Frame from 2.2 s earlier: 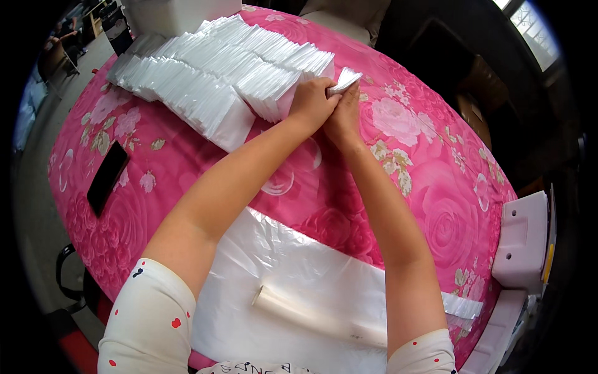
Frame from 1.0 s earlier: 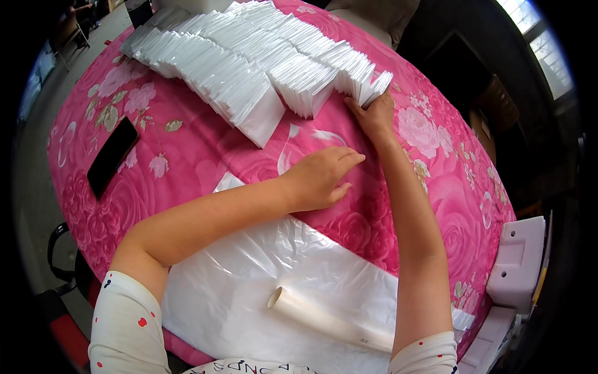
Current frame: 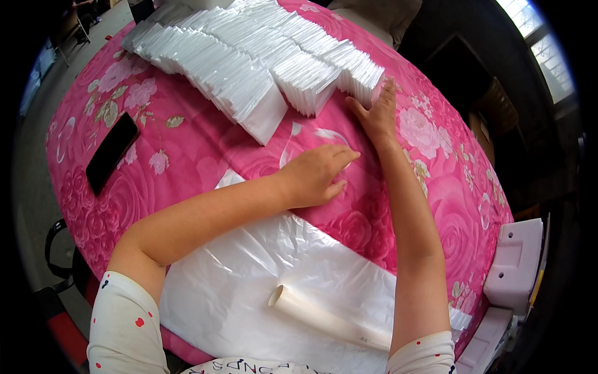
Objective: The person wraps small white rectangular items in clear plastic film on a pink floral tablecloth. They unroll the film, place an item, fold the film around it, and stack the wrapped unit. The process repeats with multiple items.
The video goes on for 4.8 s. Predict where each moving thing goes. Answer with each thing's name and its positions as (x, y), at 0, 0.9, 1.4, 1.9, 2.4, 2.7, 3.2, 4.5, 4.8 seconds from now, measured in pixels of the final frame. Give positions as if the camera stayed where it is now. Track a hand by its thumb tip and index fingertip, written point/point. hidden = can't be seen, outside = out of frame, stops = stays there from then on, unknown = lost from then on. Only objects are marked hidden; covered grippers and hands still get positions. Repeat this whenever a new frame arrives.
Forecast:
off-white plastic pipe: (344, 325) (361, 325) (342, 359) (347, 356) (346, 357) (347, 356) (356, 366) (356, 372) (354, 372)
translucent white plastic apron: (290, 267) (290, 267) (290, 267) (290, 267) (290, 267) (327, 296) (345, 331) (307, 315) (290, 276)
left hand: (343, 183)/(359, 153) outside/(338, 364) outside/(347, 359) outside/(350, 363) outside/(345, 372) outside outside (265, 311)/(265, 289) (269, 301)/(265, 271)
right hand: (347, 98)/(391, 78) (357, 361)/(379, 348) (344, 350)/(358, 334) (434, 356)/(442, 351) (389, 344)/(405, 331) (431, 357)/(436, 352) outside outside/(354, 370) (290, 302)/(314, 294)

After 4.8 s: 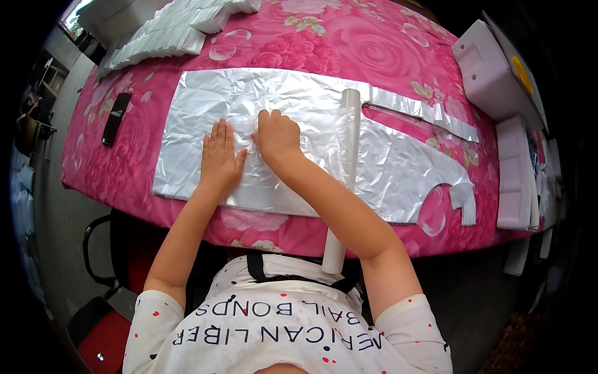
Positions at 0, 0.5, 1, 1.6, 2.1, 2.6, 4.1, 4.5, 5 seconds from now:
off-white plastic pipe: (346, 180) (346, 180) (346, 180) (337, 182) (335, 182) (335, 182) (308, 172) (250, 166) (205, 165)
translucent white plastic apron: (266, 145) (300, 149) (275, 140) (275, 140) (265, 138) (264, 137) (248, 139) (231, 142) (201, 136)
left hand: (243, 151)/(227, 125) (242, 154)/(225, 126) (301, 162)/(317, 136) (324, 175)/(328, 147) (325, 176)/(328, 148) unknown
right hand: (251, 135)/(267, 122) (450, 154)/(449, 152) (363, 234)/(375, 231) (334, 222)/(348, 227) (373, 86)/(362, 88) (482, 87)/(478, 77) (266, 202)/(275, 156) (262, 170)/(253, 145) (179, 169)/(178, 145)

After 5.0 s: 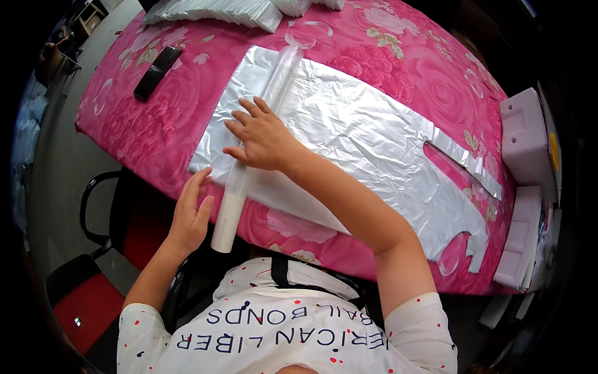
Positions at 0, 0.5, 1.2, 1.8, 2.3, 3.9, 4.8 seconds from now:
off-white plastic pipe: (250, 150) (244, 149) (341, 162) (337, 168) (354, 182) (270, 248) (357, 187)
translucent white plastic apron: (260, 120) (256, 110) (382, 132) (378, 141) (400, 162) (412, 191) (379, 169)
left hand: (210, 198)/(207, 168) (231, 234)/(234, 206) (323, 250)/(321, 221) (326, 253)/(324, 230) (315, 222)/(328, 216) (243, 273)/(244, 263) (323, 255)/(341, 213)
right hand: (226, 149)/(230, 122) (245, 106)/(280, 83) (360, 176)/(361, 166) (346, 202)/(342, 177) (334, 217)/(329, 200) (458, 163)/(456, 165) (406, 123)/(404, 125)

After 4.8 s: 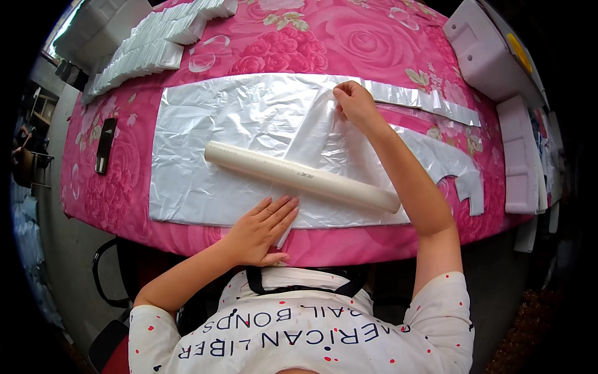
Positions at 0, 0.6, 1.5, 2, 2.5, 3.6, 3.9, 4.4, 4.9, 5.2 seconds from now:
off-white plastic pipe: (301, 178) (397, 128) (305, 108) stops
translucent white plastic apron: (302, 154) (303, 165) (297, 184) (297, 188) (296, 151) (303, 184) (304, 167) (310, 167) (301, 162) (247, 235)
left hand: (291, 256)/(294, 209) (296, 262)/(308, 216) (287, 259)/(301, 240) (283, 228)/(294, 195) (299, 199)/(296, 163) (289, 210)/(298, 187) (290, 172)/(275, 146) (327, 203)/(306, 147) (274, 223)/(269, 200) (232, 265)/(239, 265)
right hand: (329, 92)/(331, 94) (391, 144)/(395, 120) (323, 158)/(302, 142) (312, 207)/(302, 194) (305, 172)/(311, 173) (321, 201)/(313, 191) (314, 170)/(317, 180) (313, 172)/(322, 182) (281, 171)/(284, 138) (224, 241)/(223, 205)

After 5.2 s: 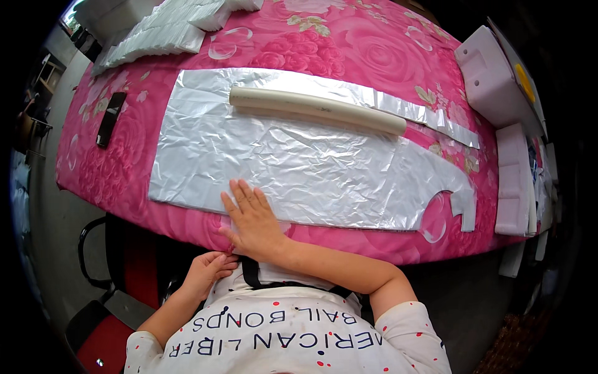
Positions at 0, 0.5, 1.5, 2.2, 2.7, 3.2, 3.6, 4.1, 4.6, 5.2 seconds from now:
off-white plastic pipe: (321, 108) (321, 108) (316, 143) (342, 180) (342, 180) (342, 180) (338, 180) (337, 180) (342, 180) (349, 181)
translucent white plastic apron: (248, 224) (242, 202) (335, 62) stops
translucent white plastic apron: (290, 151) (290, 151) (290, 151) (290, 151) (290, 151) (290, 151) (290, 151) (290, 151) (330, 158) (331, 158)
left hand: (225, 255)/(233, 256) (225, 243)/(225, 231) (287, 227)/(291, 193) (351, 231)/(360, 203) unknown
right hand: (223, 229)/(226, 192) (256, 201)/(257, 195) (352, 188)/(357, 165) (469, 198)/(478, 188) (407, 185)/(427, 169) (433, 190)/(450, 176) (439, 183)/(450, 171) (445, 190)/(455, 174) (461, 193)/(465, 187) (331, 236)/(335, 216)

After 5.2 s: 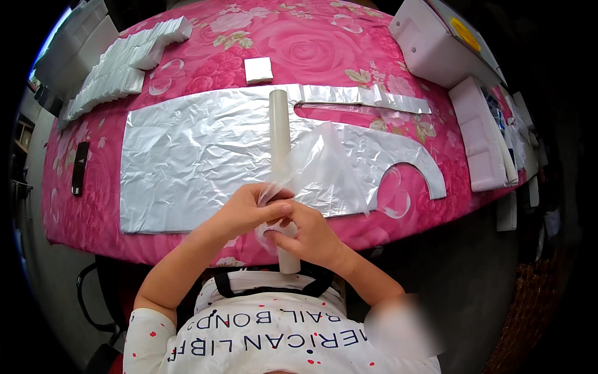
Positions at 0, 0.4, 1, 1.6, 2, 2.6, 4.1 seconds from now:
off-white plastic pipe: (282, 178) (279, 181) (293, 183) (287, 181) (287, 181) (287, 181) (147, 188)
translucent white plastic apron: (257, 161) (211, 164) (209, 161) (211, 160) (207, 158) (212, 157) (152, 162)
left hand: (283, 205)/(284, 196) (125, 192)/(124, 185) (275, 185)/(275, 153) (273, 185)/(271, 155) (275, 187)/(273, 155) (277, 181)/(273, 151) (151, 252)/(130, 235)
right hand: (273, 234)/(274, 214) (276, 254)/(299, 243) (294, 255)/(311, 249) (307, 86)/(297, 93) (370, 53)/(354, 43) (166, 193)/(164, 163) (132, 197)/(123, 178)

